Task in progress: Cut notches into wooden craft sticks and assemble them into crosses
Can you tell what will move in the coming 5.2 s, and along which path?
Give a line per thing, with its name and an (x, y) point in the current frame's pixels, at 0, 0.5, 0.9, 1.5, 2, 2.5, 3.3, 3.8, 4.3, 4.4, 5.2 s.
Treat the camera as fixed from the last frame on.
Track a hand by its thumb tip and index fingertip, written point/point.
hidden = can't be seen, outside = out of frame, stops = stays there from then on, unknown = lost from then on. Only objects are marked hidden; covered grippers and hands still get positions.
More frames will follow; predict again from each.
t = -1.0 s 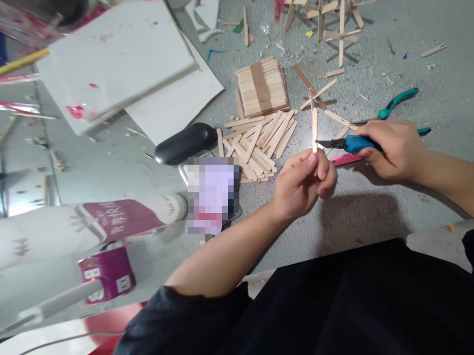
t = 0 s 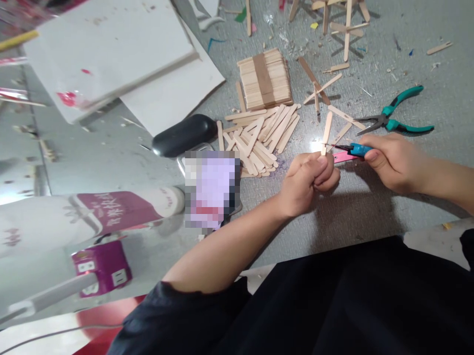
blue and black utility knife: (357, 150) (360, 151) (360, 150) (363, 161) (360, 157) (360, 151) (360, 147) (361, 145) (360, 134) (358, 135) (390, 160)
wooden craft stick: (325, 141) (329, 140) (329, 140) (333, 154) (333, 148) (324, 141) (318, 138) (318, 137) (362, 181) (361, 181) (353, 187)
left hand: (328, 144)/(310, 183) (327, 146)/(309, 184) (326, 146)/(309, 183) (330, 162)/(308, 193) (334, 156)/(311, 191) (326, 147)/(312, 183) (320, 144)/(311, 183) (325, 144)/(316, 182) (360, 191)/(342, 209) (359, 192)/(341, 209) (361, 205)/(367, 162)
right hand: (357, 159)/(361, 164) (361, 162)/(358, 163) (362, 162)/(356, 158) (366, 176)/(350, 168) (361, 170)/(349, 162) (360, 164)/(352, 154) (359, 160)/(356, 152) (358, 158)/(357, 153) (369, 135)/(357, 158) (367, 135)/(356, 159) (392, 164)/(400, 180)

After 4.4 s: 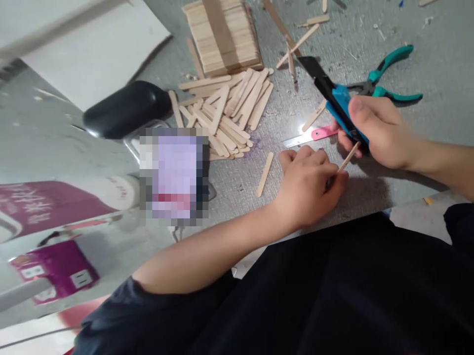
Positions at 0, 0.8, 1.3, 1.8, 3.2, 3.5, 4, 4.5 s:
blue and black utility knife: (338, 102) (374, 132) (373, 164) (373, 163) (375, 163) (375, 163) stops
wooden craft stick: (347, 160) (338, 168) (341, 167) stops
left hand: (344, 172)/(326, 191) (347, 186)/(353, 140) (350, 187)/(357, 139) (347, 179)/(358, 133) (346, 180)/(364, 133) (345, 180)/(367, 133) (348, 178)/(360, 132) (354, 184)/(360, 132)
right hand: (346, 96)/(338, 133) (376, 132)/(386, 156) (366, 174)/(403, 177) (367, 164)/(398, 176) (366, 164)/(398, 177) (362, 165)/(397, 177) (364, 167)/(391, 179) (369, 173)/(396, 183)

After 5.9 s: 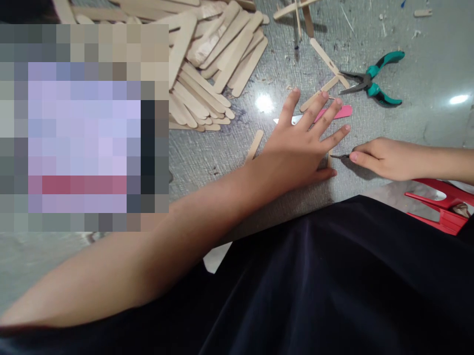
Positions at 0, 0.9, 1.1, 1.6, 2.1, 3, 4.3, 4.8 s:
blue and black utility knife: (350, 157) (357, 157) (355, 159) (350, 158) (349, 158) (361, 159) (369, 156) (366, 166)
left hand: (329, 168)/(349, 128) (333, 168)/(348, 130) (330, 170)/(351, 133) (328, 170)/(347, 132) (327, 169)/(347, 132) (321, 172)/(338, 150) (338, 188)/(345, 152) (319, 203)/(342, 165)
right hand: (342, 156)/(367, 169) (344, 158)/(362, 165) (343, 159)/(360, 168) (341, 158)/(365, 171) (338, 157)/(362, 172) (350, 165)/(363, 169) (354, 143)/(371, 168) (348, 154)/(367, 174)

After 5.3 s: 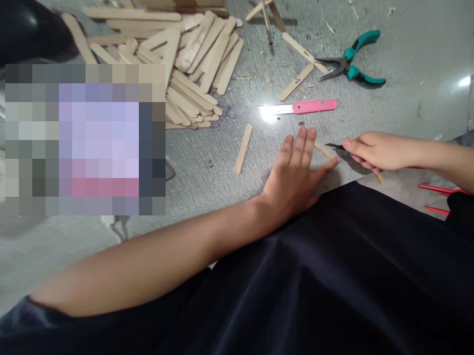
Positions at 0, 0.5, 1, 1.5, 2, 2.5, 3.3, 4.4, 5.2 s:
left hand: (318, 196)/(339, 149) (320, 186)/(339, 156) (319, 188)/(341, 151) (317, 185)/(337, 155) (317, 176)/(335, 156) stops
right hand: (335, 142)/(360, 162) (333, 146)/(359, 165) (332, 146)/(360, 166) (327, 147)/(362, 159) (326, 146)/(363, 156) (331, 148)/(362, 160) (335, 146)/(366, 157) (335, 151)/(361, 165) (336, 151)/(362, 164)

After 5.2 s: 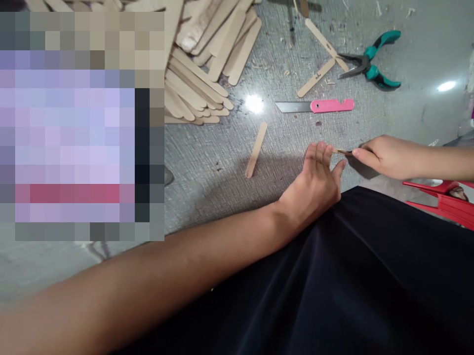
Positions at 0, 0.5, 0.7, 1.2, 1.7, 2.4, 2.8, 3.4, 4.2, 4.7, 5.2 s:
blue and black utility knife: (353, 153) (351, 153) (350, 153) (348, 153) (348, 154) (370, 134) (373, 135) (354, 152) (341, 159) stops
wooden craft stick: (338, 151) (336, 151) (336, 151) (335, 151) (333, 151) (326, 147) (320, 145) (321, 152) (324, 153) stops
left hand: (328, 175)/(342, 158) (328, 174)/(340, 158) (327, 175)/(340, 160) (328, 175)/(341, 159) (324, 182)/(337, 160) (335, 194)/(334, 176) (323, 194)/(337, 155) (323, 196)/(339, 159) (314, 179)/(348, 157) (315, 180)/(352, 158) (320, 178)/(340, 157)
right hand: (346, 153)/(371, 166) (343, 151)/(370, 164) (342, 151)/(368, 165) (342, 152)/(366, 167) (342, 149)/(368, 164) (382, 117)/(354, 150) (377, 118)/(361, 154) (341, 151)/(363, 170) (332, 156)/(356, 172) (330, 157)/(356, 172) (335, 158)/(356, 172)

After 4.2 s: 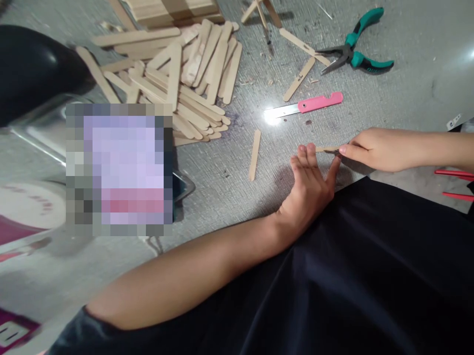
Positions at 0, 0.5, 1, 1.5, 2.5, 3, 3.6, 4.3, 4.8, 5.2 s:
blue and black utility knife: (341, 152) (341, 152) (341, 151) (344, 151) (343, 150) (343, 150) (341, 149) (321, 60) (342, 51) (339, 75)
wooden craft stick: (324, 149) (324, 149) (325, 148) (324, 149) (325, 148) (325, 147) (321, 147) (275, 58) (308, 74) (315, 86)
left hand: (319, 176)/(347, 149) (320, 177)/(350, 150) (324, 174)/(341, 150) (321, 174)/(341, 151) (321, 173)/(342, 150) (324, 172)/(342, 151) (326, 158)/(312, 139) (254, 62)/(258, 72) (311, 79)/(295, 106) (334, 95)/(322, 129)
right hand: (331, 151)/(360, 164) (329, 152)/(360, 164) (335, 152)/(360, 164) (338, 150)/(366, 162) (335, 150)/(362, 163) (336, 150)/(362, 164) (334, 150)/(356, 163) (316, 75)/(327, 71) (308, 71)/(328, 84) (313, 96)/(326, 107)

